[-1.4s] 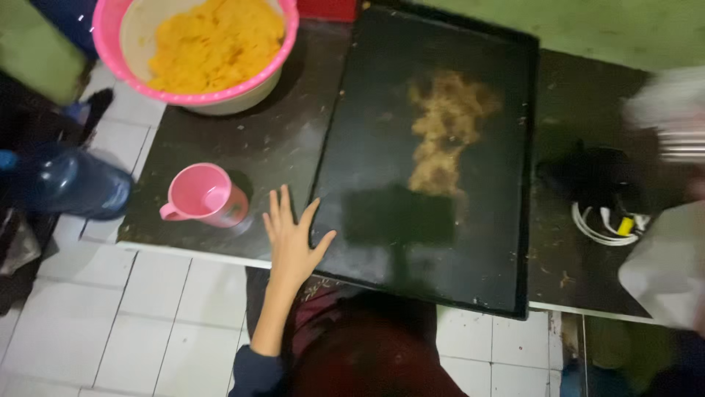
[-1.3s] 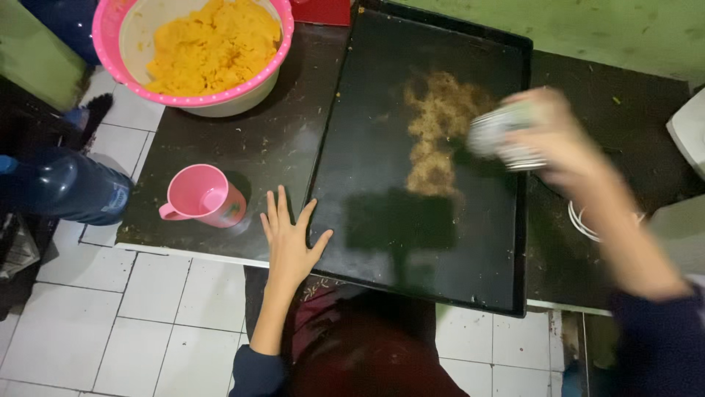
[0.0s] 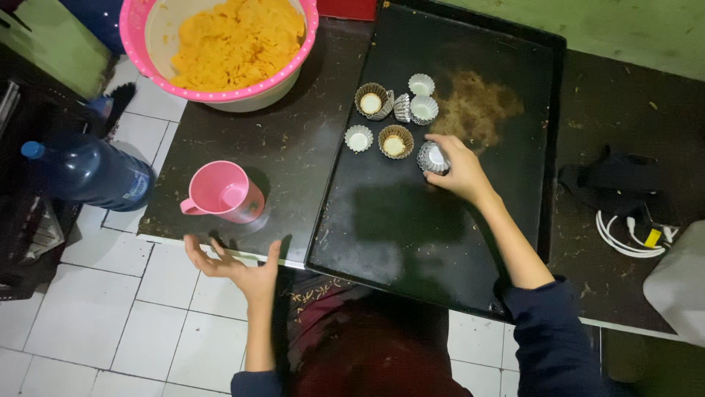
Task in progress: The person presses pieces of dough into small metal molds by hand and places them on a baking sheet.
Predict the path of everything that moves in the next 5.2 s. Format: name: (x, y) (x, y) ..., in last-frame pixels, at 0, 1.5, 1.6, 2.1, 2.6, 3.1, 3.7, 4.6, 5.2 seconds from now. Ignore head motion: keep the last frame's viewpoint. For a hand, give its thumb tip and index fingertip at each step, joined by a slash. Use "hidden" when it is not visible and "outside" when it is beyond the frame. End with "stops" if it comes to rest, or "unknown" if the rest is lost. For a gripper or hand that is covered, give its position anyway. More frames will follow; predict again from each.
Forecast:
pink plastic mug: (225, 192) (225, 192) (225, 192) (225, 192) (225, 192) (225, 192) (257, 189) (332, 49) (332, 49)
pink-rimmed basin of yellow dough: (220, 40) (220, 40) (220, 40) (220, 40) (220, 40) (220, 40) (220, 40) (215, 25) (221, 89)
bunch of browned metal molds: (372, 101) outside outside outside hidden hidden hidden hidden hidden
small fluted metal mold: hidden hidden hidden hidden hidden (437, 161) (445, 171) (434, 176) (437, 177)
left hand: (279, 237)/(189, 252) (331, 254)/(307, 232) (335, 253)/(311, 229) (338, 241)/(313, 222) (340, 238)/(333, 220) (206, 189)/(207, 182) (222, 192)/(244, 201) (214, 86)/(220, 90) (225, 153)/(225, 150)
right hand: (423, 178)/(425, 137) outside outside outside outside (440, 156)/(443, 147) (452, 160)/(448, 155) (441, 167)/(439, 162) (443, 165)/(441, 161)

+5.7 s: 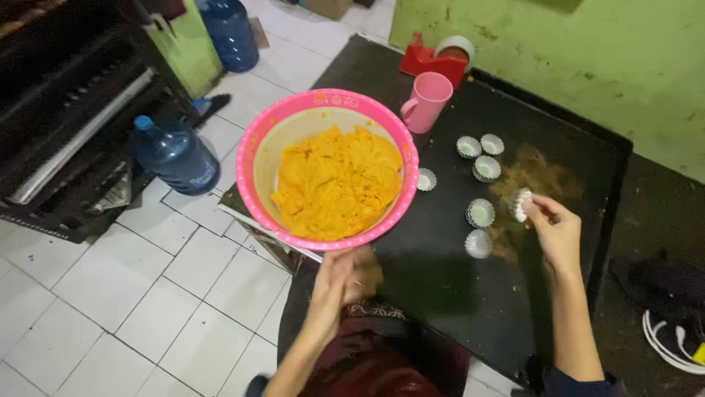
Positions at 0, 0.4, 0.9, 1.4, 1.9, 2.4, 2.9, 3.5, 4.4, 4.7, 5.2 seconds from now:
small fluted metal mold: (522, 205) (347, 200) (312, 178) (338, 179) (351, 168) (423, 152) (348, 150) stops
small fluted metal mold: (478, 244) (472, 248) (464, 254) stops
piece of yellow dough: hidden hidden (351, 215) (361, 170) (360, 154) (428, 146) (349, 143) (353, 137) (349, 138) stops
left hand: (346, 262)/(345, 264) (339, 182)/(353, 170) (293, 166)/(314, 158) (320, 161)/(335, 159) (355, 148)/(359, 154) (428, 134)/(422, 134) (334, 149)/(338, 132) (345, 140)/(340, 124) (349, 139)/(340, 121) (341, 138)/(342, 129) (338, 139)/(342, 126)
right hand: (525, 207)/(525, 198) (363, 187)/(358, 175) (352, 223)/(343, 209) (366, 191)/(364, 146) (367, 166)/(373, 137) (425, 149)/(423, 147) (341, 146)/(355, 148) (353, 137)/(358, 131) (353, 132)/(363, 132) (348, 134)/(352, 129) (349, 134)/(354, 130)

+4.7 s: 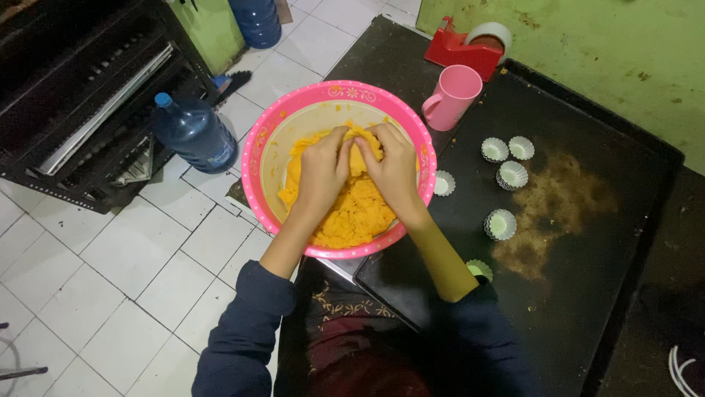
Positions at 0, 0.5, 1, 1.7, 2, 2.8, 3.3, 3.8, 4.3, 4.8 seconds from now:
small fluted metal mold: (359, 152) (359, 151) (356, 151) (357, 149) (359, 149) (361, 153) (359, 159) (345, 166) (349, 172) (350, 170)
piece of yellow dough: (360, 148) (360, 148) (357, 149) (357, 146) (359, 145) (362, 150) (359, 156) (346, 164) (349, 171) (351, 170)
left hand: (350, 141)/(351, 131) (347, 143)/(352, 129) (346, 141)/(348, 129) (348, 146)/(349, 106) (350, 152)/(353, 110) (351, 150)/(351, 108) (359, 157)/(361, 126) (340, 157)/(347, 151) (354, 171)/(362, 164) (350, 163)/(356, 155)
right hand: (357, 137)/(362, 132) (358, 138)/(364, 133) (354, 139)/(363, 130) (358, 141)/(367, 134) (361, 141)/(371, 139) (358, 144)/(368, 139) (354, 153)/(360, 140) (348, 163)/(349, 135) (351, 157)/(347, 147) (372, 134)/(359, 135)

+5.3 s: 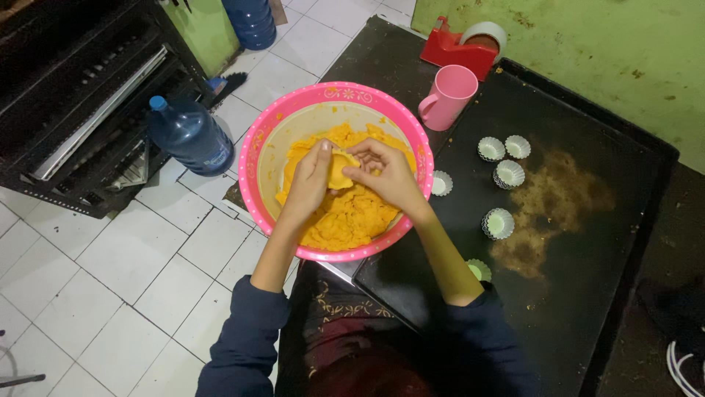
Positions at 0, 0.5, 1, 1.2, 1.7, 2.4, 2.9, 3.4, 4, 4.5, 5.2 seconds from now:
small fluted metal mold: (339, 170) (345, 176) (347, 174) (346, 173) (347, 172) (344, 173) (341, 174) (341, 170) (342, 175) (352, 164) (358, 163)
piece of yellow dough: (340, 169) (347, 176) (348, 174) (347, 173) (348, 172) (344, 172) (342, 174) (344, 170) (342, 175) (352, 164) (358, 163)
left hand: (325, 142)/(344, 159) (338, 151)/(348, 168) (337, 150)/(349, 168) (343, 152)/(350, 164) (334, 151)/(342, 156) (338, 149)/(347, 160) (335, 147)/(342, 159) (335, 148)/(343, 153) (327, 143)/(342, 156) (335, 147)/(353, 142) (350, 160)/(352, 144)
right hand: (343, 175)/(349, 153) (355, 156)/(353, 152) (361, 152)/(355, 141) (352, 165)/(353, 145) (355, 157)/(352, 141) (349, 176)/(350, 158) (359, 158)/(352, 158) (356, 160)/(349, 151) (362, 151)/(358, 155) (350, 158)/(355, 138) (358, 153)/(367, 148)

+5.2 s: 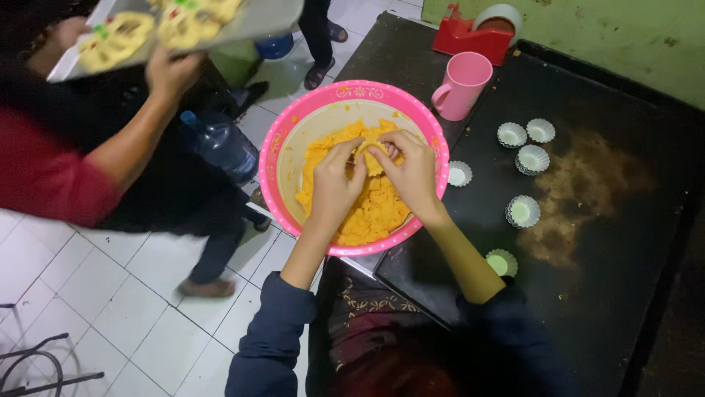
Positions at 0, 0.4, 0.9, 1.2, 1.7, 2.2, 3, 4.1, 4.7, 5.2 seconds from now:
small fluted metal mold: (371, 158) (371, 162) (373, 162) (372, 163) (371, 162) (373, 164) (372, 162) (373, 165) (360, 161) (356, 162)
piece of yellow dough: (371, 158) (371, 162) (373, 162) (372, 163) (371, 162) (373, 164) (372, 162) (373, 165) (360, 160) (356, 162)
right hand: (371, 148)/(379, 143) (370, 152)/(377, 145) (373, 151)/(378, 146) (372, 153)/(376, 147) (369, 154)/(374, 144) (369, 153)/(375, 147) (372, 151)/(377, 146) (372, 154)/(377, 148) (358, 172)/(369, 142) (377, 149)/(372, 151)

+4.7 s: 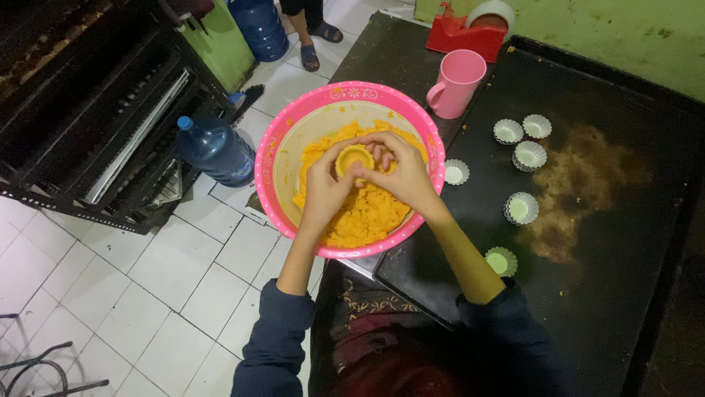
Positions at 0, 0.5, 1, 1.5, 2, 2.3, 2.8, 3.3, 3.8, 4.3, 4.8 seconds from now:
small fluted metal mold: (355, 163) (350, 164) (356, 172) (362, 177) (364, 178) (358, 168) (348, 167) stops
piece of yellow dough: (355, 162) (350, 164) (356, 172) (362, 177) (364, 178) (359, 168) stops
left hand: (356, 160)/(357, 138) (347, 154)/(356, 143) (358, 164)/(362, 149) (364, 173)/(368, 159) (368, 176)/(369, 156) (350, 157)/(354, 148) (328, 148)/(345, 152) (332, 146)/(352, 152) (341, 152)/(347, 157) (337, 149)/(348, 157) (337, 149)/(350, 151)
right hand: (353, 174)/(362, 144) (371, 150)/(366, 153) (367, 154)/(363, 149) (363, 161)/(362, 155) (363, 157)/(365, 152) (380, 137)/(376, 128) (353, 175)/(363, 158) (367, 159)/(366, 156) (380, 141)/(371, 151) (361, 169)/(362, 156) (361, 176)/(364, 149)

